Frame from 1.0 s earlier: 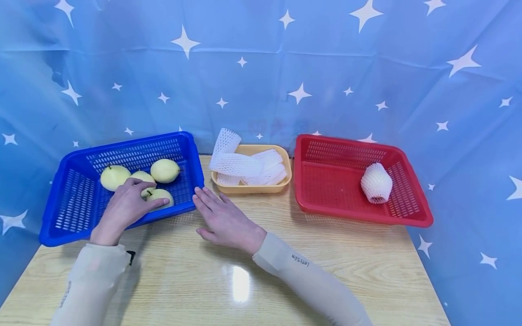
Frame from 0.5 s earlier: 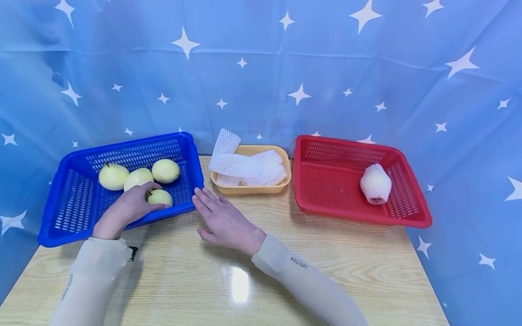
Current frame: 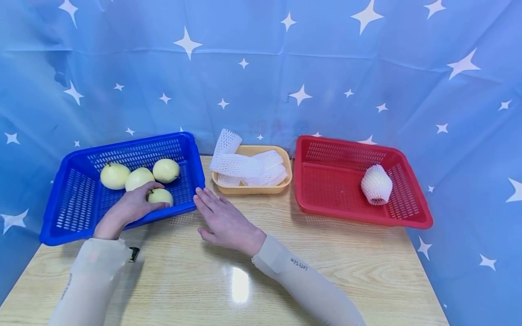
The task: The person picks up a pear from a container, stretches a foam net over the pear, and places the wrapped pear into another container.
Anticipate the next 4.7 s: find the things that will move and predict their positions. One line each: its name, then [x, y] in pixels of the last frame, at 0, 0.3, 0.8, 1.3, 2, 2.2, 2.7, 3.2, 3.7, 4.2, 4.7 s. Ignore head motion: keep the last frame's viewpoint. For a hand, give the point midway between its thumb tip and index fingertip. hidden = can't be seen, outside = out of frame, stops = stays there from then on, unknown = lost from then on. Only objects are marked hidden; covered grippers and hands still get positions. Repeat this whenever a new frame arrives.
pale yellow pear: [161, 198] [159, 195] [151, 179] [178, 182] [232, 211] [240, 217] [247, 223] stops
left hand: [172, 195] [170, 191] [163, 174] [186, 180] [242, 211] [251, 216] [258, 220] [255, 219] [240, 214] [237, 208] [234, 204]

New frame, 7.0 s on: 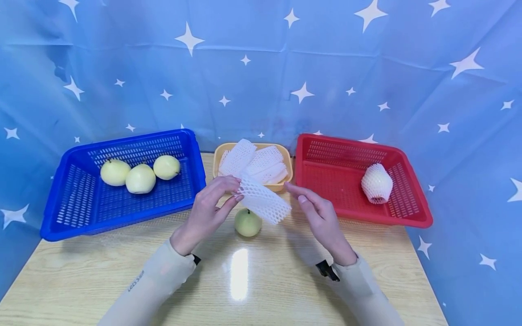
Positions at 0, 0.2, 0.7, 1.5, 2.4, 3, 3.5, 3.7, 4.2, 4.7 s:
white foam net sleeve: [263, 200] [262, 200] [262, 210] [244, 224] [250, 214] stops
left hand: [247, 196] [249, 198] [253, 203] [248, 195] [241, 199] [242, 204] [242, 207] [243, 206] [240, 208] [240, 210]
right hand: [300, 192] [298, 185] [270, 182] [269, 193] [264, 197] [264, 203] [267, 203] [267, 203] [268, 206] [268, 208]

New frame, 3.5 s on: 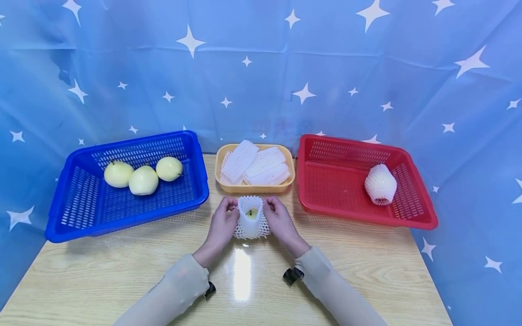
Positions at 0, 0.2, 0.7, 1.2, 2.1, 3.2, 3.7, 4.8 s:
left hand: [244, 208] [244, 207] [242, 209] [242, 211] [241, 217] [240, 219] [254, 223] [253, 224]
right hand: [268, 204] [269, 205] [270, 207] [270, 209] [272, 216] [274, 214] [262, 222] [265, 226]

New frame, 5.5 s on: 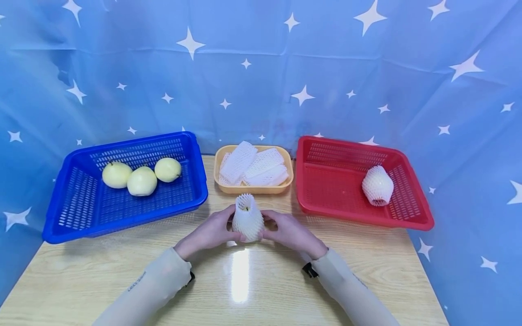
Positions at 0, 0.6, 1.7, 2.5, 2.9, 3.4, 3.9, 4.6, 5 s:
pale yellow pear: [249, 224] [246, 213] [247, 203] [250, 199] [252, 200] [254, 200] [259, 199] [264, 194] [264, 194]
white foam net sleeve: [248, 219] [244, 210] [247, 201] [253, 200] [253, 199] [255, 199] [259, 198] [264, 193] [264, 193]
left hand: [253, 223] [249, 212] [250, 199] [252, 197] [253, 197] [256, 197] [245, 191] [258, 201] [254, 203]
right hand: [263, 224] [267, 215] [269, 218] [266, 230] [273, 220] [272, 196] [271, 194] [277, 190] [276, 190]

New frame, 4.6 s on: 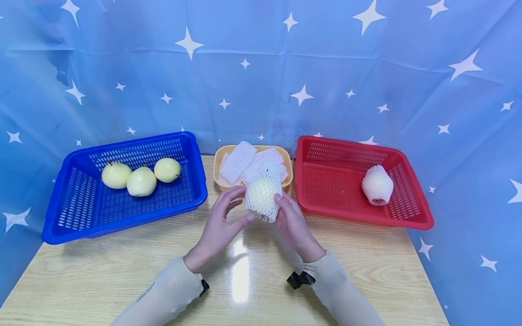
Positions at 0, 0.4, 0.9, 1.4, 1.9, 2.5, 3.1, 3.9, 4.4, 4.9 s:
pale yellow pear: [263, 194] [264, 194] [264, 196] [264, 195] [264, 195] [260, 198] [250, 198] [242, 196] [242, 194] [248, 195]
white foam net sleeve: [263, 193] [264, 193] [264, 194] [264, 194] [263, 193] [260, 196] [250, 196] [243, 196] [243, 194] [249, 195]
left hand: [257, 201] [253, 203] [251, 200] [255, 208] [261, 218] [247, 190] [253, 192] [247, 193] [242, 189] [250, 189]
right hand: [276, 190] [275, 190] [273, 193] [272, 192] [272, 191] [269, 194] [267, 193] [263, 202] [265, 212] [273, 191]

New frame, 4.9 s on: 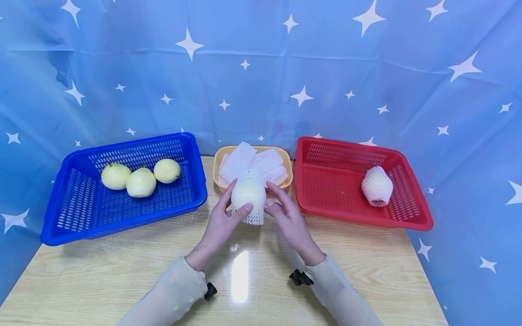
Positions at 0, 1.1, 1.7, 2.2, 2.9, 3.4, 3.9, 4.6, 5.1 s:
pale yellow pear: [248, 196] [263, 197] [315, 180] [362, 155] [355, 156] [347, 172] [345, 180] [347, 184] [347, 184]
white foam net sleeve: [249, 196] [263, 197] [316, 180] [362, 155] [354, 156] [347, 172] [344, 180] [347, 184] [347, 184]
left hand: [250, 190] [263, 202] [286, 196] [314, 228] [319, 232] stops
right hand: [273, 192] [276, 190] [330, 172] [373, 144] [358, 153] [348, 164] [346, 175] [349, 176] [351, 167]

